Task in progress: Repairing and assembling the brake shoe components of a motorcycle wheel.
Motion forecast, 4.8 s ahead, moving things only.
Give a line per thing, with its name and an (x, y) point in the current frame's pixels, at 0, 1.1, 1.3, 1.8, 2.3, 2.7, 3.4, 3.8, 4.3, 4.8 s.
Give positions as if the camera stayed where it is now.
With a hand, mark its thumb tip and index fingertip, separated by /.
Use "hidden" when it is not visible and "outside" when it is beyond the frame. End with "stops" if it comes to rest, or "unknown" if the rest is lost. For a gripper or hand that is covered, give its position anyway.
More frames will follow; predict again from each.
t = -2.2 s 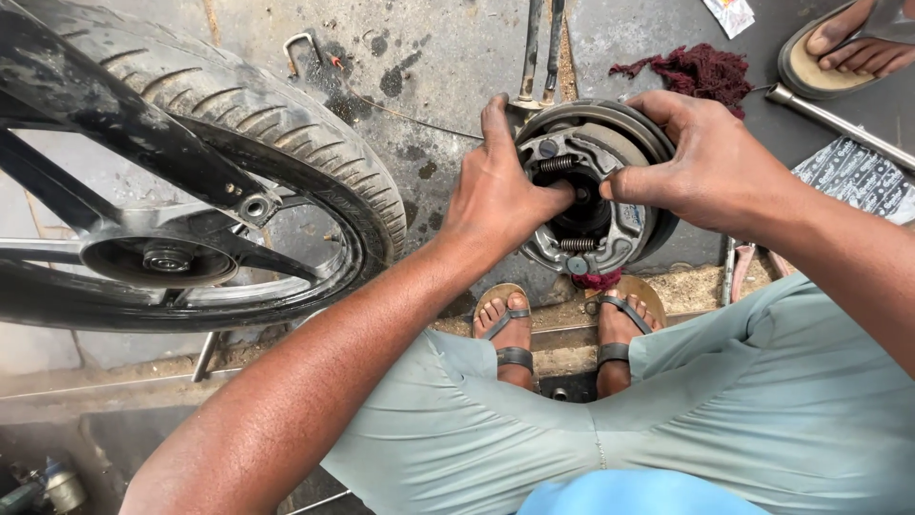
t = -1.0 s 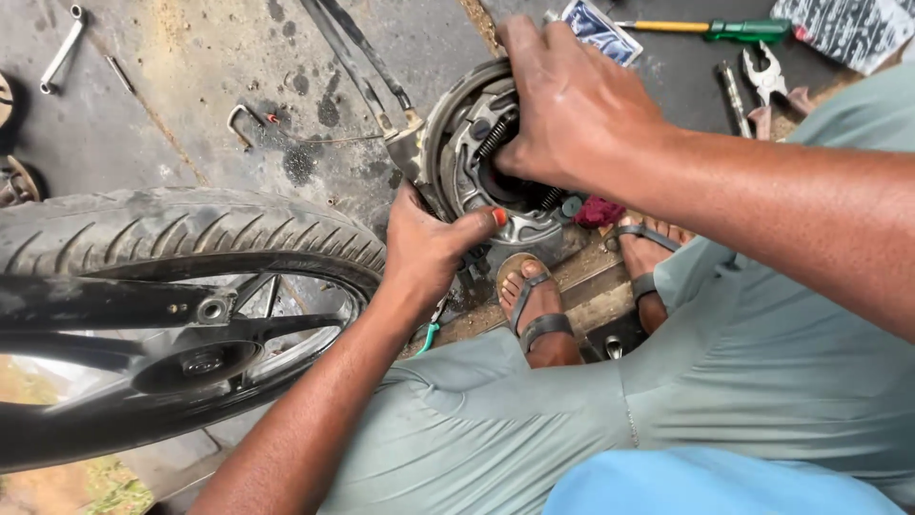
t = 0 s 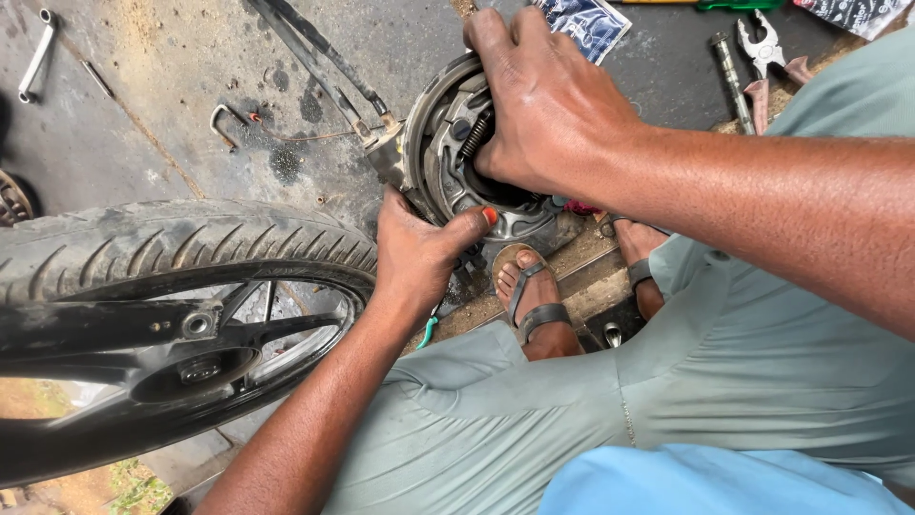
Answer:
drum brake plate with shoes: (479, 152) (458, 148) (417, 130) (392, 78) (397, 64) (369, 75) (348, 80) (320, 68) stops
small crimson rag: (582, 207) (582, 207) (582, 207) (649, 127) (661, 157) (669, 164) stops
blue and white grease pouch: (583, 23) (583, 23) (583, 23) (583, 23) (583, 23) (583, 23) outside outside outside outside
small white pouch cap: outside outside outside outside outside outside (544, 14) (553, 33) (566, 57) (567, 46)
left hand: (487, 215)/(447, 171) (459, 200)/(419, 157) (430, 181)/(382, 154) (407, 132)/(363, 107) (404, 113)/(349, 89) (375, 120)/(300, 111) (338, 120)/(283, 106) (478, 66)/(481, 75) (523, 36)/(500, 41) (527, 31)/(516, 45)
right hand: (501, 147)/(479, 25) (536, 45)/outside (647, 72)/(595, 28) (641, 121)/(648, 114) (684, 182)/(669, 162) (627, 46)/(605, 38) outside outside (571, 53)/(564, 40) (574, 43)/(573, 26)

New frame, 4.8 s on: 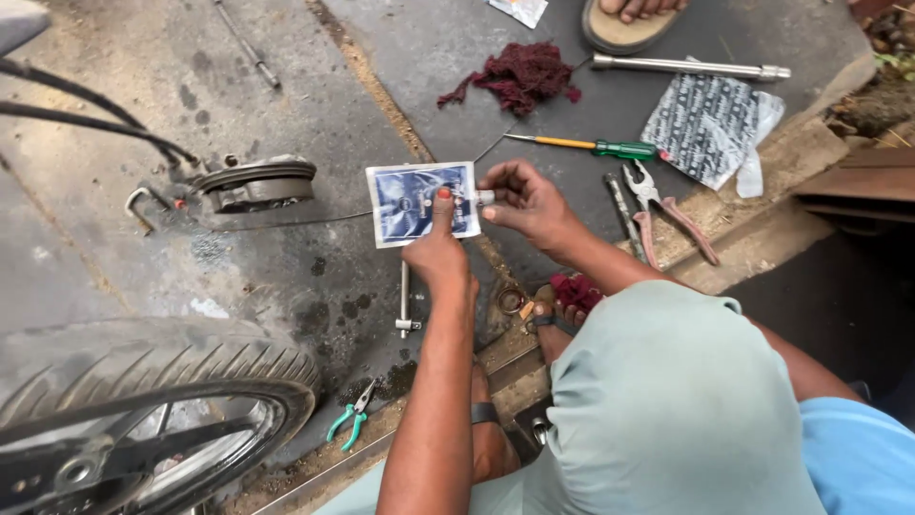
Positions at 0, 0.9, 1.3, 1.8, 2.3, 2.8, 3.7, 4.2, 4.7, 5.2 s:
drum brake plate with shoes: (254, 186) (254, 186) (254, 186) (254, 186) (254, 186) (254, 186) (370, 181) (412, 195) (403, 196) (397, 197)
blue and white grease pouch: (423, 203) (486, 188) (483, 213) (481, 225) (479, 237) (458, 268) (459, 307) stops
small white pouch cap: (486, 197) hidden hidden (519, 151) stops
left hand: (450, 193)/(442, 196) (444, 202)/(426, 209) (487, 208)/(477, 199) (479, 207)/(478, 202) (478, 211)/(477, 215) (445, 217)/(391, 225) (346, 207)/(301, 165) (343, 201)/(362, 191) (335, 205)/(356, 195) (331, 204)/(352, 196)
right hand: (490, 203)/(490, 186) (502, 203)/(495, 191) (495, 196)/(488, 190) (494, 200)/(488, 194) (494, 212)/(479, 169) (525, 216)/(507, 167) (524, 214)/(498, 180) (452, 216)/(435, 192) (441, 211)/(417, 207) (425, 265)/(412, 195)

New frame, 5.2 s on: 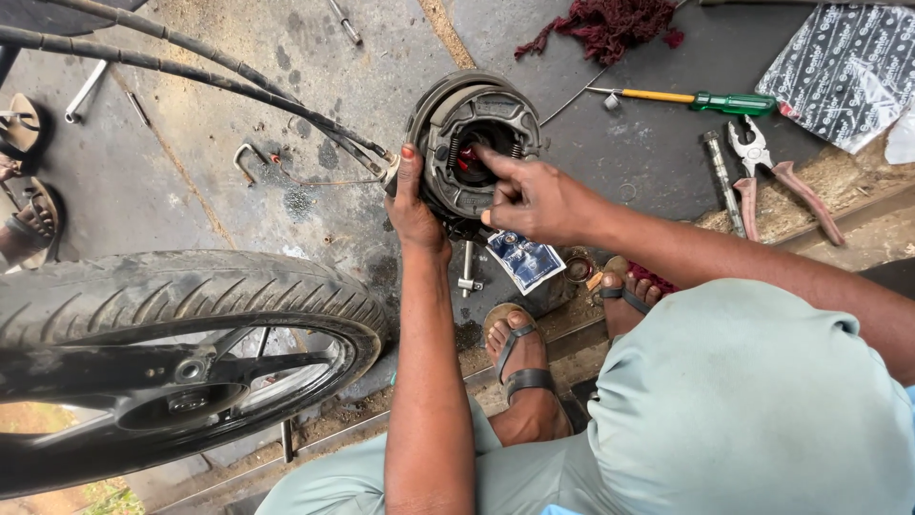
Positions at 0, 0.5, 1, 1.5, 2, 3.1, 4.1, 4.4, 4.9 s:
drum brake plate with shoes: (473, 147) (473, 150) (477, 149) (475, 150) (477, 152) (476, 159) (472, 153) (474, 153) (442, 149)
printed plastic packet: (839, 69) (839, 69) (839, 69) (839, 69) (839, 69) (839, 69) (839, 69) (839, 69) outside
left hand: (407, 150)/(430, 145) (409, 153)/(428, 145) (408, 159)/(428, 150) (405, 163)/(424, 148) (408, 166)/(427, 153) (408, 171)/(423, 155) (406, 173)/(419, 160) (411, 168)/(419, 155) (396, 160)/(386, 158)
right hand: (492, 216)/(487, 145) (466, 246)/(476, 162) (472, 245)/(477, 161) (477, 239)/(475, 168) (475, 238)/(474, 169) (485, 241)/(478, 174) (472, 249)/(470, 173) (573, 193)/(565, 149) (883, 151)/outside

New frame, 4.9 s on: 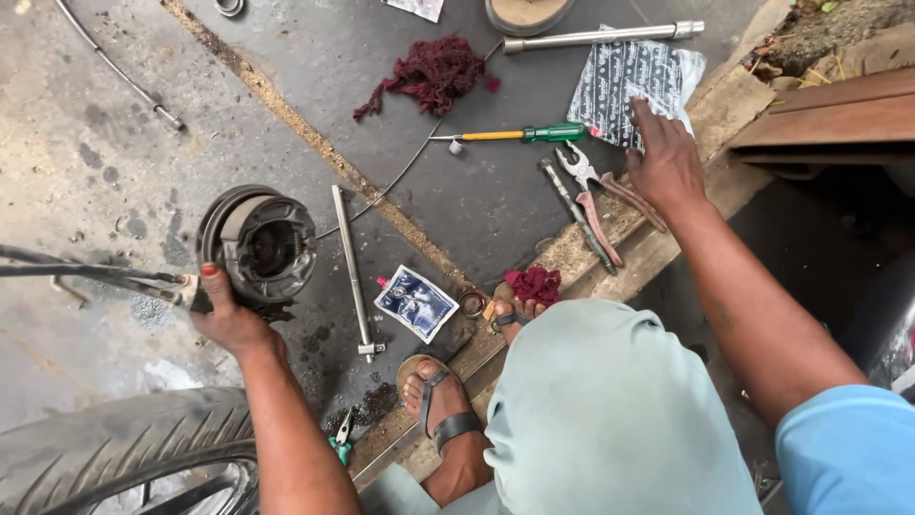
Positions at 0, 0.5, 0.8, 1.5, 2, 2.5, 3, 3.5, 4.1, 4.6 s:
drum brake plate with shoes: (257, 246) (254, 253) (254, 255) (227, 263) (202, 283) (186, 263) stops
blue and white grease pouch: (416, 303) (416, 303) (416, 303) (416, 303) (409, 328) (407, 243) (445, 239) (443, 249) (450, 246) (683, 249)
red plastic gear ring: (595, 132) (595, 132) (591, 143) (627, 111) (635, 102) stops
left hand: (207, 270)/(204, 264) (205, 280)/(190, 270) (206, 283)/(184, 275) (136, 301)/(140, 305) (88, 324)/(116, 309) (316, 254)/(292, 239) (434, 215)/(429, 210) (436, 222)/(435, 216) (448, 223)/(448, 218) (514, 241)/(481, 221)
right hand: (630, 153)/(638, 98) (641, 150)/(629, 111) (606, 166)/(594, 126) (633, 130)/(636, 94) (409, 309)/(375, 285) (429, 234)/(429, 169) (456, 202)/(459, 144) (452, 215)/(438, 162) (467, 219)/(454, 172) (706, 223)/(751, 165)

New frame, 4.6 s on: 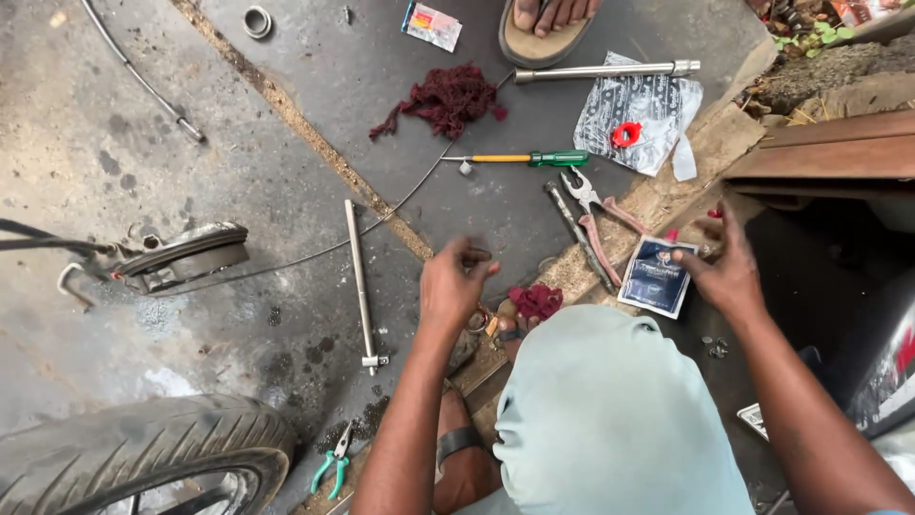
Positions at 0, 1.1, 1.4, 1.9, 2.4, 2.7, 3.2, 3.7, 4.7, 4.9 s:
blue and white grease pouch: (658, 276) (635, 267) stops
red plastic gear ring: (625, 134) (511, 210) (515, 211) (504, 209) (514, 216) (505, 207) (485, 206) (466, 197) (492, 195) (493, 192)
left hand: (501, 262)/(470, 242) (491, 237)/(489, 220) (479, 239)/(483, 221) (474, 233)/(475, 217) (490, 249)/(489, 228) (480, 240)/(477, 221) (439, 223)/(468, 223) (423, 216)/(457, 223) (458, 225)/(460, 226) (470, 227)/(460, 212)
right hand: (679, 253)/(717, 201) (511, 237)/(512, 165) (512, 236)/(480, 188) (511, 251)/(477, 203) (503, 224)/(499, 168) (503, 225)/(503, 160) (510, 219)/(462, 188) (467, 280)/(452, 218) (484, 218)/(500, 165) (490, 208)/(497, 172)

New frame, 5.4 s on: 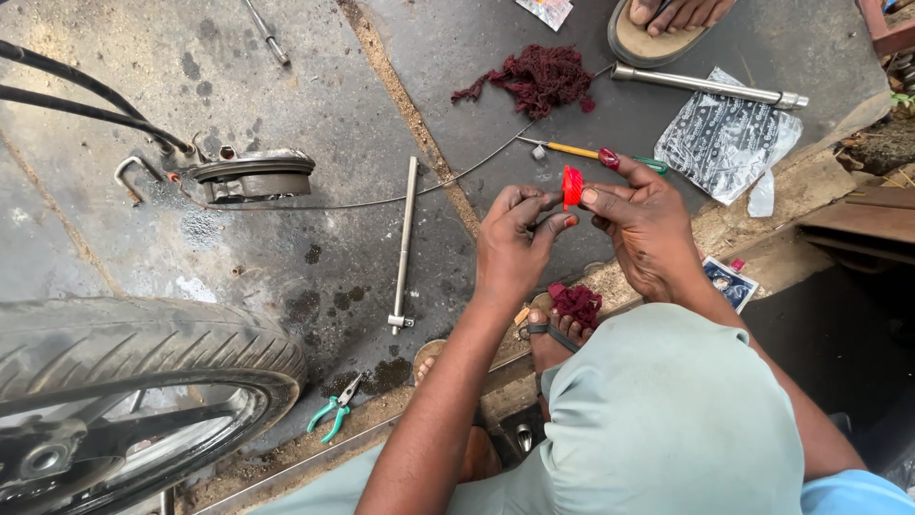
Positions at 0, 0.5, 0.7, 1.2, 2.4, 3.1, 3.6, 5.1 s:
red plastic gear ring: (572, 186) (570, 189) (566, 190) (555, 192) (528, 182) (534, 183) (536, 191) (521, 182)
left hand: (568, 218)/(561, 198) (567, 215)/(559, 197) (565, 212)/(556, 201) (554, 204)/(554, 203) (525, 185)/(531, 198) (536, 195)/(539, 194) (521, 184)/(525, 209) (500, 193)/(515, 198)
right hand: (593, 193)/(601, 157) (589, 192)/(591, 171) (589, 192)/(588, 169) (589, 207)/(600, 143) (584, 221)/(531, 180) (596, 193)/(541, 185) (594, 242)/(553, 201) (640, 201)/(564, 168)

